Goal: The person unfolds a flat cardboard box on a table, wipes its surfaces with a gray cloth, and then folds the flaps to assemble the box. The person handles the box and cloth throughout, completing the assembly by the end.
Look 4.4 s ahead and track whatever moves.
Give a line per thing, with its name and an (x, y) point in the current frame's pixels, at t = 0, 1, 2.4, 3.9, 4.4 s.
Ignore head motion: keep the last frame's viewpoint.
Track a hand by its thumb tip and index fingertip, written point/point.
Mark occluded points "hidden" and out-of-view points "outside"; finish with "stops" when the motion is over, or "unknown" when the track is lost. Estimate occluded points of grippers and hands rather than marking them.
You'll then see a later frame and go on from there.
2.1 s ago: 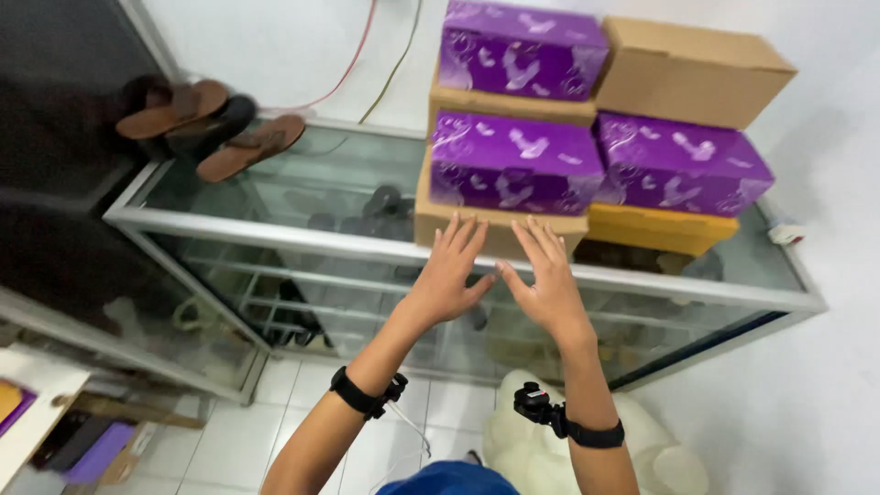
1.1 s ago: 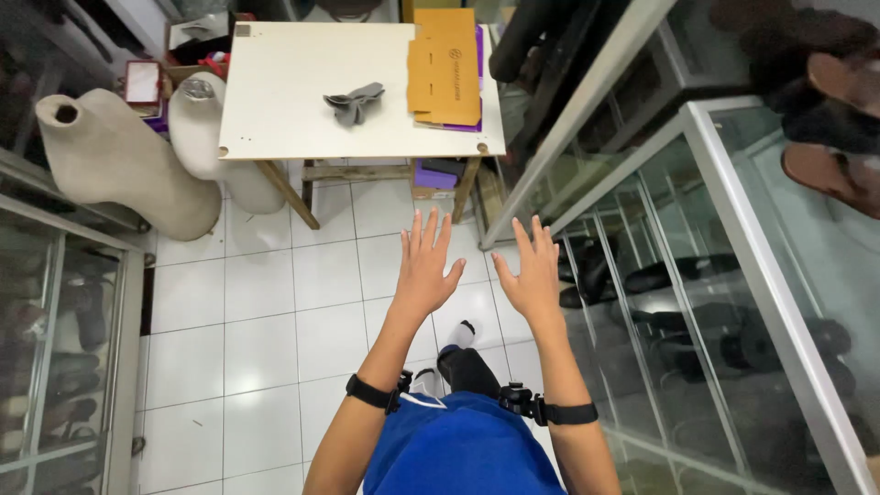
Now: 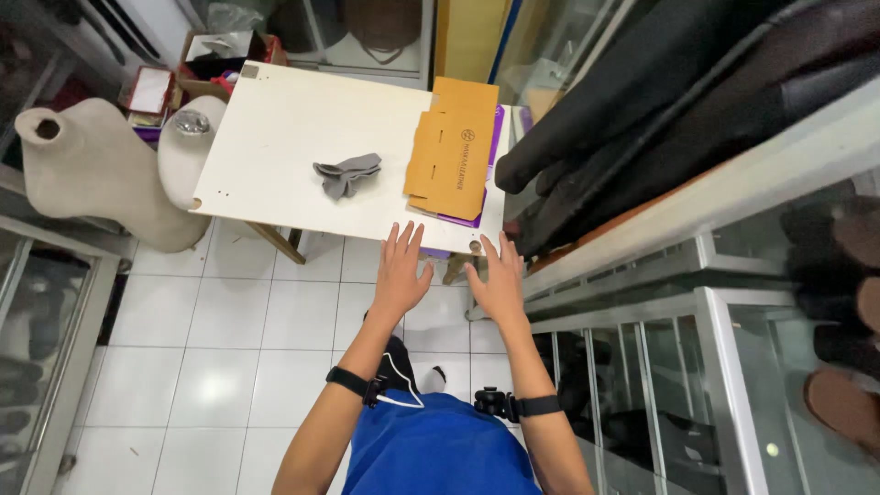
flat orange cardboard box: (454, 148) (464, 194) (433, 212) (409, 257) (447, 295)
gray cloth: (346, 175) (346, 175) (346, 175) (512, 341) (527, 357)
left hand: (430, 267)/(420, 226) (440, 235)/(425, 208) (399, 235)/(390, 225) (401, 330)/(405, 289) (458, 315)/(451, 283)
right hand: (467, 267)/(483, 236) (466, 240)/(487, 216) (454, 244)/(475, 226) (495, 341)/(498, 331) (527, 327)/(511, 319)

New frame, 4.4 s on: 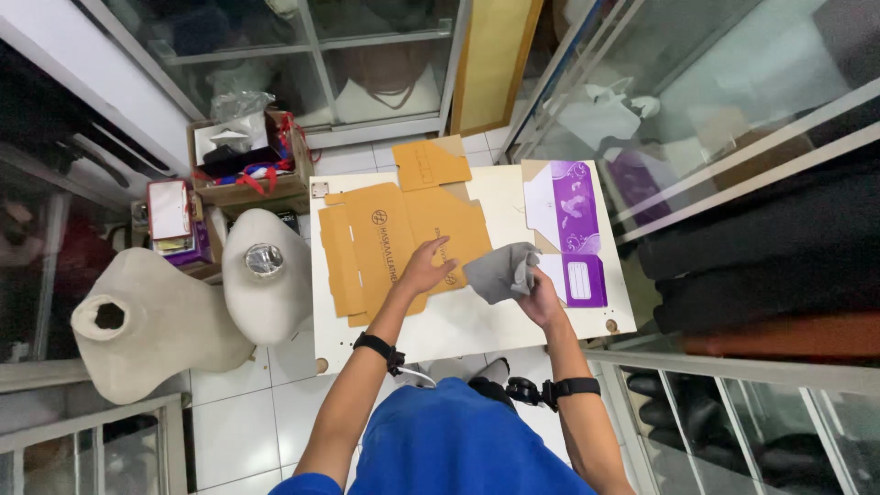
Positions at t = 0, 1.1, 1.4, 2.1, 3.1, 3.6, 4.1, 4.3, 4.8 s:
gray cloth: (500, 272) (481, 258) (475, 260) (476, 268) (473, 289) (473, 291) (469, 283) (467, 290) (464, 305)
left hand: (457, 264)/(447, 236) (479, 284)/(476, 247) (472, 286)/(468, 245) (462, 278)/(466, 260) (468, 274)/(461, 264) (466, 272)/(464, 269) (460, 266)/(456, 264) (462, 271)/(460, 268) (467, 279)/(464, 279)
right hand: (528, 265)/(513, 261) (494, 283)/(493, 242) (490, 286)/(485, 245) (482, 275)/(487, 266) (471, 282)/(465, 273) (470, 282)/(466, 270) (481, 291)/(483, 256) (479, 298)/(471, 262) (468, 298)/(464, 286)

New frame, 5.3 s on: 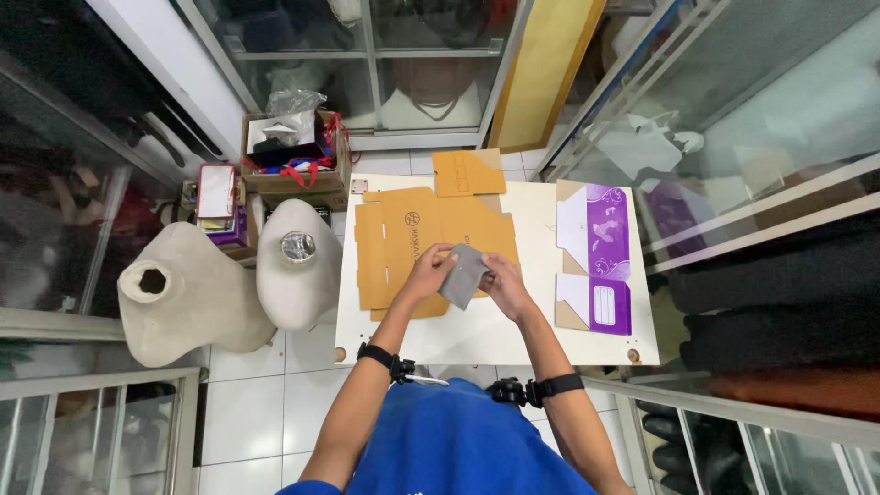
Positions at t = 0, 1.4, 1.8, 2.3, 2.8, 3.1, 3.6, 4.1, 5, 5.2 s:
gray cloth: (463, 276) (491, 245) (468, 209) (459, 204) (453, 151) (455, 191) (459, 172) (471, 146) (454, 197) (448, 166)
left hand: (457, 257)/(456, 249) (450, 249)/(444, 235) (436, 211)/(431, 189) (430, 188)/(429, 174) (428, 184)/(426, 172) (430, 179)/(429, 168) (436, 190)/(437, 176) (423, 187)/(419, 167) stops
right hand: (487, 256)/(476, 256) (492, 246)/(497, 233) (469, 227)/(466, 200) (450, 219)/(453, 187) (447, 167)/(444, 129) (443, 204)/(444, 172) (452, 189)/(445, 159) (463, 159)/(458, 132) (448, 221)/(438, 185) (439, 186)/(432, 150)

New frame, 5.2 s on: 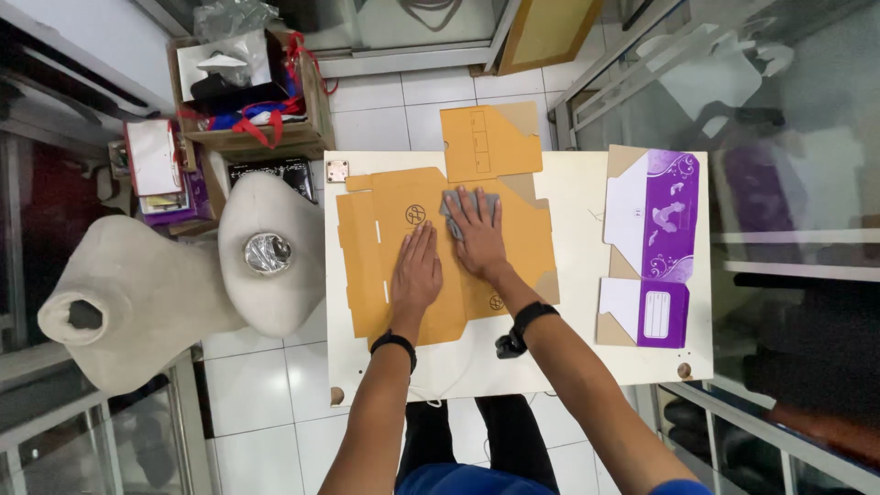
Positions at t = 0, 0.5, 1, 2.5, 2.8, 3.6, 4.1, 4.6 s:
flat orange cardboard box: (448, 243) (448, 243) (448, 243) (448, 243) (448, 243) (448, 243) (448, 243) (466, 285)
gray cloth: (469, 214) (470, 265) (466, 291) (485, 179) (456, 242) (491, 198) (544, 302) (585, 333)
left hand: (434, 256)/(430, 229) (425, 248)/(426, 225) (427, 249)/(416, 223) (424, 248)/(411, 222) (420, 246)/(412, 221) (417, 247)/(408, 224) (420, 262)/(411, 237) (418, 333)/(397, 302)
right hand: (460, 241)/(447, 196) (454, 286)/(451, 247) (453, 316)/(446, 277) (459, 190)/(469, 156) (445, 266)/(436, 227) (472, 223)/(474, 181) (517, 315)/(528, 279) (570, 341)/(572, 315)

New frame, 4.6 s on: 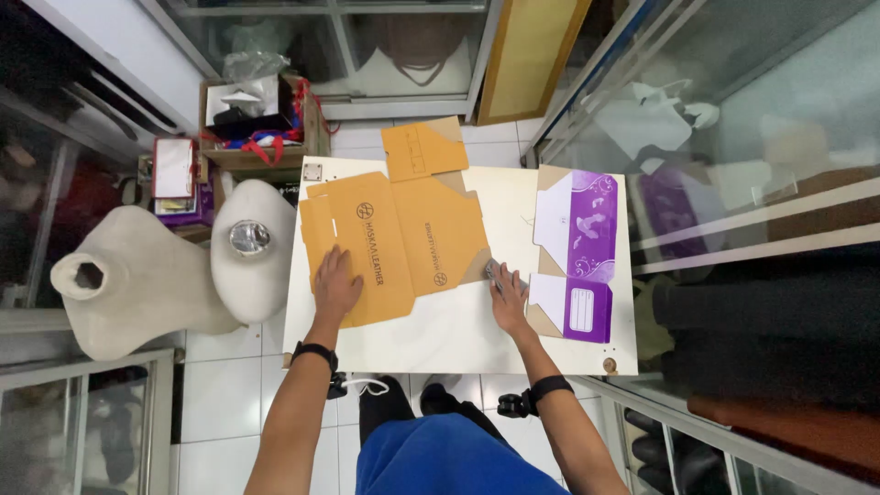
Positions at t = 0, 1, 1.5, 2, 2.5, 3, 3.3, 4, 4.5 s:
flat orange cardboard box: (400, 235) (399, 230) (328, 234) stops
gray cloth: (502, 276) (398, 275) (390, 284) (380, 271) (411, 249) (356, 290) (360, 300) (321, 301) (299, 277)
left hand: (359, 278)/(340, 250) (343, 303)/(338, 235) (339, 309)/(331, 226) (340, 304)/(328, 223) (338, 301)/(327, 220) (338, 280)/(345, 215) (339, 272)/(346, 241) (345, 315)/(335, 286) (328, 276)/(303, 255)
right hand: (490, 283)/(492, 262) (386, 299)/(384, 262) (369, 305)/(377, 273) (363, 290)/(362, 258) (394, 265)/(392, 239) (348, 314)/(341, 282) (390, 269)/(392, 249) (391, 264)/(392, 240) (384, 260)/(393, 233)

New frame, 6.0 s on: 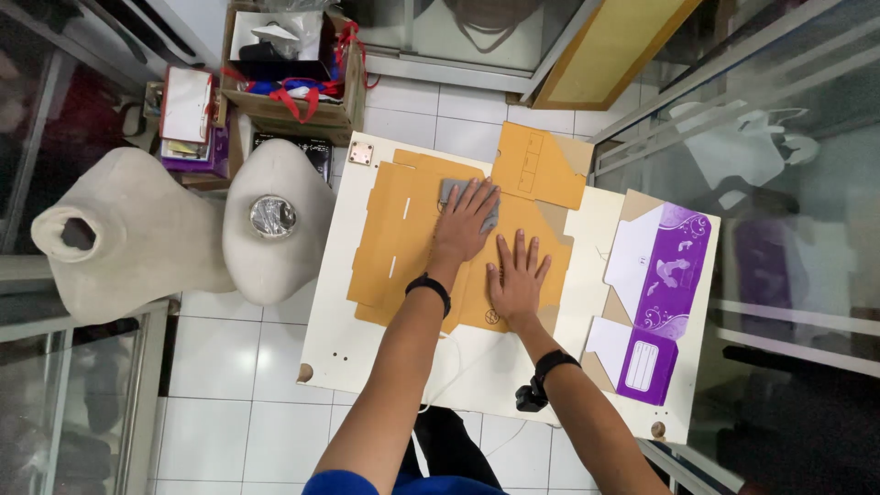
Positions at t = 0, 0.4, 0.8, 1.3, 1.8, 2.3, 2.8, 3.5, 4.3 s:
flat orange cardboard box: (472, 243) (472, 243) (472, 243) (472, 243) (472, 243) (472, 243) (472, 243) (457, 305) (450, 292)
gray cloth: (467, 201) (408, 179) (373, 221) (394, 311) (458, 240) (384, 276) (463, 304) (467, 317) (461, 233)
left hand: (492, 227)/(495, 187) (439, 197)/(430, 157) (403, 232)/(384, 198) (426, 332)/(411, 292) (481, 263)/(480, 223) (413, 293)/(399, 254) (485, 335)/(489, 289) (442, 268)/(432, 235) (434, 265)/(434, 237)
right hand: (491, 266)/(501, 237) (494, 268)/(503, 241) (495, 276)/(498, 248) (502, 276)/(504, 248) (509, 276)/(506, 250) (517, 281)/(515, 254) (514, 289)/(515, 263) (461, 355)/(461, 310) (456, 256)/(453, 213)

